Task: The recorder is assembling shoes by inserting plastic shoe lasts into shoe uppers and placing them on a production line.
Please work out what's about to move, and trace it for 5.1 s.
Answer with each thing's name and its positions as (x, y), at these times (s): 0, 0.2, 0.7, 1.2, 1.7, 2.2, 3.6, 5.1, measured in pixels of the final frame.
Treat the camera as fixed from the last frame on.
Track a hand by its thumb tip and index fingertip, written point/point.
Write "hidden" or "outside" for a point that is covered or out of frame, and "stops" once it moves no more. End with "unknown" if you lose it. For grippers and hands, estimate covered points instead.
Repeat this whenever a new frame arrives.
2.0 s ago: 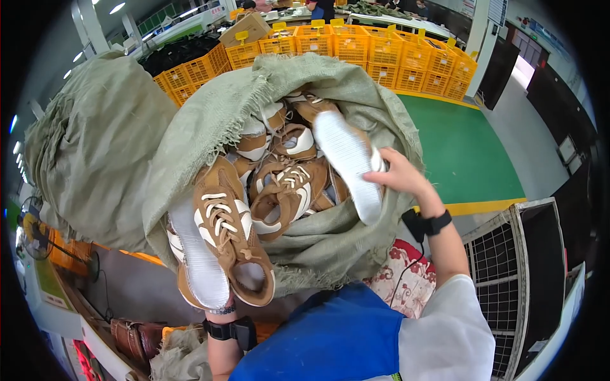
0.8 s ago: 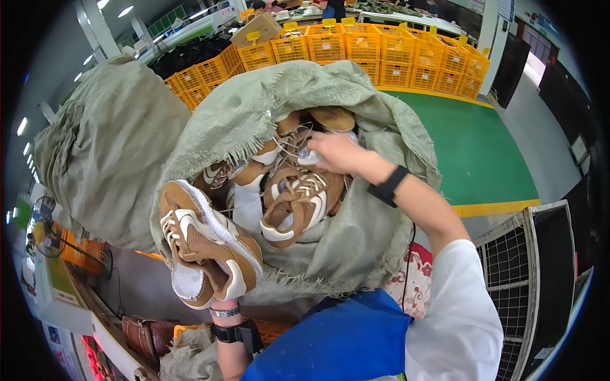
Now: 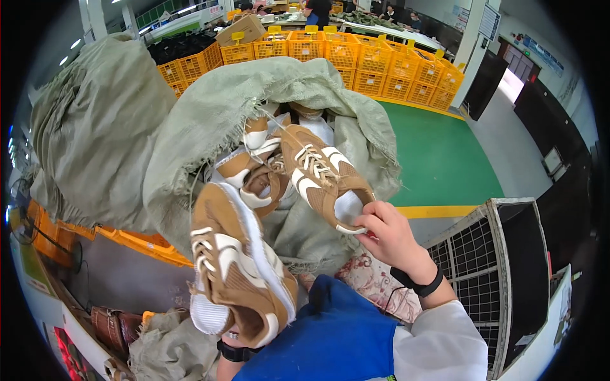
bunch of brown shoe uppers: (234, 276) (235, 296) outside hidden hidden hidden hidden hidden
brown shoe upper with white sole lining: (240, 262) (240, 284) outside hidden hidden hidden hidden hidden
brown and white shoe upper: (326, 178) (308, 193) (270, 242) outside hidden hidden hidden hidden
left hand: (226, 287)/(202, 276) (225, 324)/(200, 316) outside unknown
right hand: (362, 235)/(361, 223) (361, 243)/(357, 237) (322, 264)/(318, 265) outside outside unknown

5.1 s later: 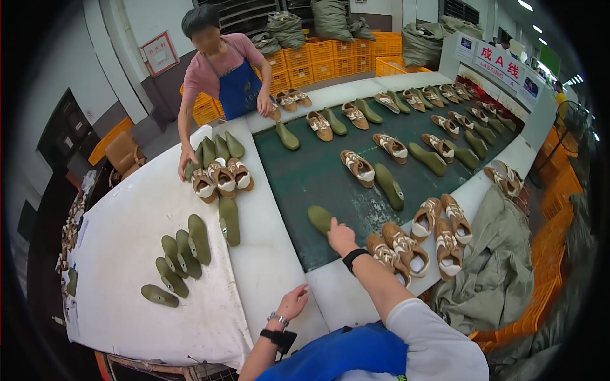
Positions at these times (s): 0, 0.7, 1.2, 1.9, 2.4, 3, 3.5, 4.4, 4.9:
brown and white shoe upper: (405, 248) (396, 235) (354, 283) (340, 280) (330, 268) (334, 271) (304, 256) (327, 169) (327, 169)
green plastic shoe last: (322, 220) (345, 196) stops
green plastic shoe last: (229, 219) (229, 219) (229, 219) (229, 219) (229, 219) (229, 219) (229, 219) (231, 221) (272, 246)
left hand: (307, 297)/(305, 285) (288, 312)/(286, 306) (343, 289)/(339, 268) (328, 282)/(327, 275) (322, 277)/(318, 270) (329, 292)/(337, 288) (300, 267)/(302, 260) (236, 233)/(229, 222) (201, 248)/(183, 240)
right hand: (330, 233)/(336, 223) (381, 250)/(381, 246) (347, 323)/(349, 313) (357, 281)/(356, 269) (348, 282)/(335, 275) (354, 274)/(349, 274) (319, 289)/(313, 277) (310, 208)/(304, 199) (280, 261)/(272, 255)

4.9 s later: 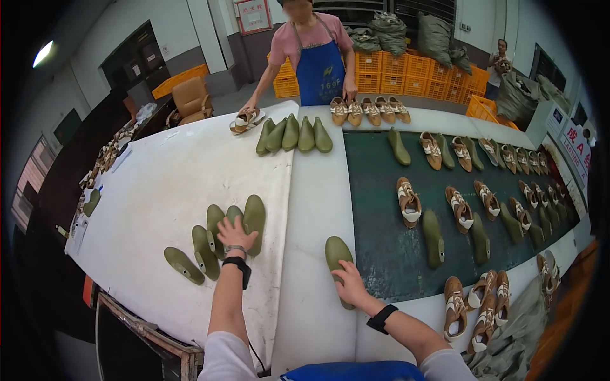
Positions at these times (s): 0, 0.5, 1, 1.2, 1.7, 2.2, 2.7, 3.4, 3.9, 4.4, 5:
brown and white shoe upper: (455, 308) (455, 308) (455, 308) (455, 308) (455, 308) (455, 308) (455, 308) (455, 308) (452, 300) (395, 327) (396, 323)
green plastic shoe last: (340, 267) (342, 265) (339, 283) (350, 295) (350, 298) (350, 298) (350, 300) (388, 245) (418, 257) stops
green plastic shoe last: (254, 223) (259, 232) (310, 310) (325, 317) stops
dark green plastic shoe last: (234, 221) (240, 230) (287, 302) (300, 321) stops
green plastic shoe last: (216, 229) (216, 229) (216, 229) (216, 229) (216, 229) (226, 239) (273, 304) stops
green plastic shoe last: (205, 251) (205, 251) (205, 251) (205, 251) (205, 251) (207, 238) (250, 301) stops
green plastic shoe last: (184, 265) (184, 265) (184, 265) (184, 265) (184, 265) (184, 265) (179, 263) (229, 316) (231, 319) (235, 325) (235, 325)
left hand: (254, 234)/(237, 218) (256, 240)/(240, 241) (305, 324)/(290, 319) (327, 339)/(308, 329) (233, 260)/(213, 246) (227, 246)/(218, 250) (198, 268)/(185, 258) (241, 339)/(234, 328) (229, 324)/(217, 311) (391, 337)/(392, 311) (382, 331)/(382, 325)
right hand: (338, 282)/(333, 273) (339, 281)/(334, 277) (329, 297)/(326, 293) (337, 313)/(337, 307) (345, 313)/(346, 308) unknown

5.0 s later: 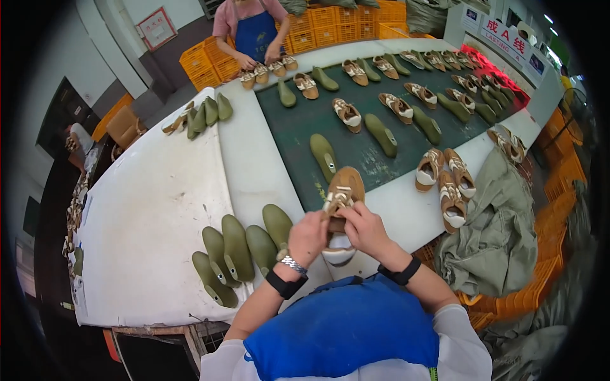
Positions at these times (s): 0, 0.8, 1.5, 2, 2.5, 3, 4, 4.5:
brown and white shoe upper: (341, 211) (338, 203) (331, 183) (318, 179) (313, 123) stops
brown and white shoe upper: (429, 169) (429, 169) (429, 169) (429, 169) (429, 169) (429, 169) (344, 205) (339, 212)
green plastic shoe last: (278, 226) (278, 226) (278, 226) (278, 226) (281, 234) (330, 221) (318, 232) (307, 243)
dark green plastic shoe last: (262, 249) (262, 249) (262, 249) (262, 249) (265, 258) (297, 235) (311, 241) (311, 241)
left hand: (327, 220)/(325, 214) (314, 222)/(328, 210) (314, 197)/(313, 186) (286, 230)/(281, 207) (276, 272)/(269, 259) (306, 247)/(304, 235) (332, 212)/(329, 209) (316, 210)/(314, 195)
right hand: (348, 221)/(342, 213) (349, 217)/(349, 211) (331, 248)/(332, 236) (329, 202)/(325, 192) (287, 251)/(281, 235) (345, 227)/(338, 210) (343, 214)/(342, 201) (348, 225)/(340, 225)

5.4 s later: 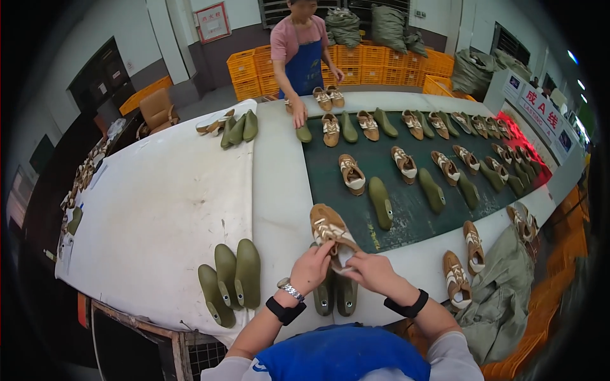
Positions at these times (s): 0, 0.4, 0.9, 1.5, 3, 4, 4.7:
brown and white shoe upper: (334, 236) (329, 205) (328, 204) (350, 214) stops
brown and white shoe upper: (457, 279) (457, 279) (457, 279) (457, 279) (347, 260) (348, 264) (344, 253)
green plastic shoe last: (346, 291) (346, 291) (346, 291) (348, 274) (355, 310) stops
dark green plastic shoe last: (323, 291) (323, 291) (323, 291) (319, 276) (333, 277) stops
green plastic shoe last: (248, 272) (248, 272) (248, 272) (249, 272) (324, 278) stops
left hand: (328, 259)/(331, 247) (305, 288)/(305, 274) (299, 302)/(299, 290) (246, 283)/(237, 265) (343, 283)/(335, 249) (322, 261)/(317, 237) (325, 266)/(336, 256)
right hand: (347, 276)/(351, 268) (332, 229)/(333, 224) (331, 233)/(330, 226) (324, 291)/(326, 274) (362, 285)/(370, 261) (361, 284)/(353, 281) (359, 280)/(363, 265)

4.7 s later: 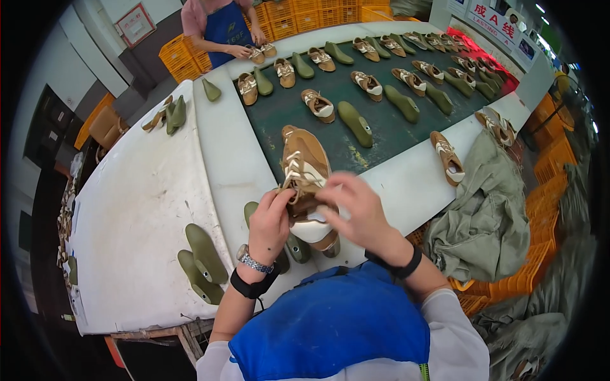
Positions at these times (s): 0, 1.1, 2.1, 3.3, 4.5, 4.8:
brown and white shoe upper: (308, 189) (340, 187) (295, 141) (250, 191) (245, 193) hidden
green plastic shoe last: (331, 248) (331, 248) (331, 248) (349, 196) (349, 152) (344, 128)
green plastic shoe last: (254, 215) (254, 215) (292, 221) (283, 242) stops
left hand: (285, 208)/(293, 193) (280, 234)/(273, 212) (304, 254)/(304, 244) (262, 218)/(249, 211) (258, 219)/(245, 211) unknown
right hand: (324, 212)/(321, 194) (344, 206)/(345, 190) (306, 157)/(306, 149) (344, 227)/(341, 210) (353, 184)/(351, 170) (348, 151)/(345, 135)

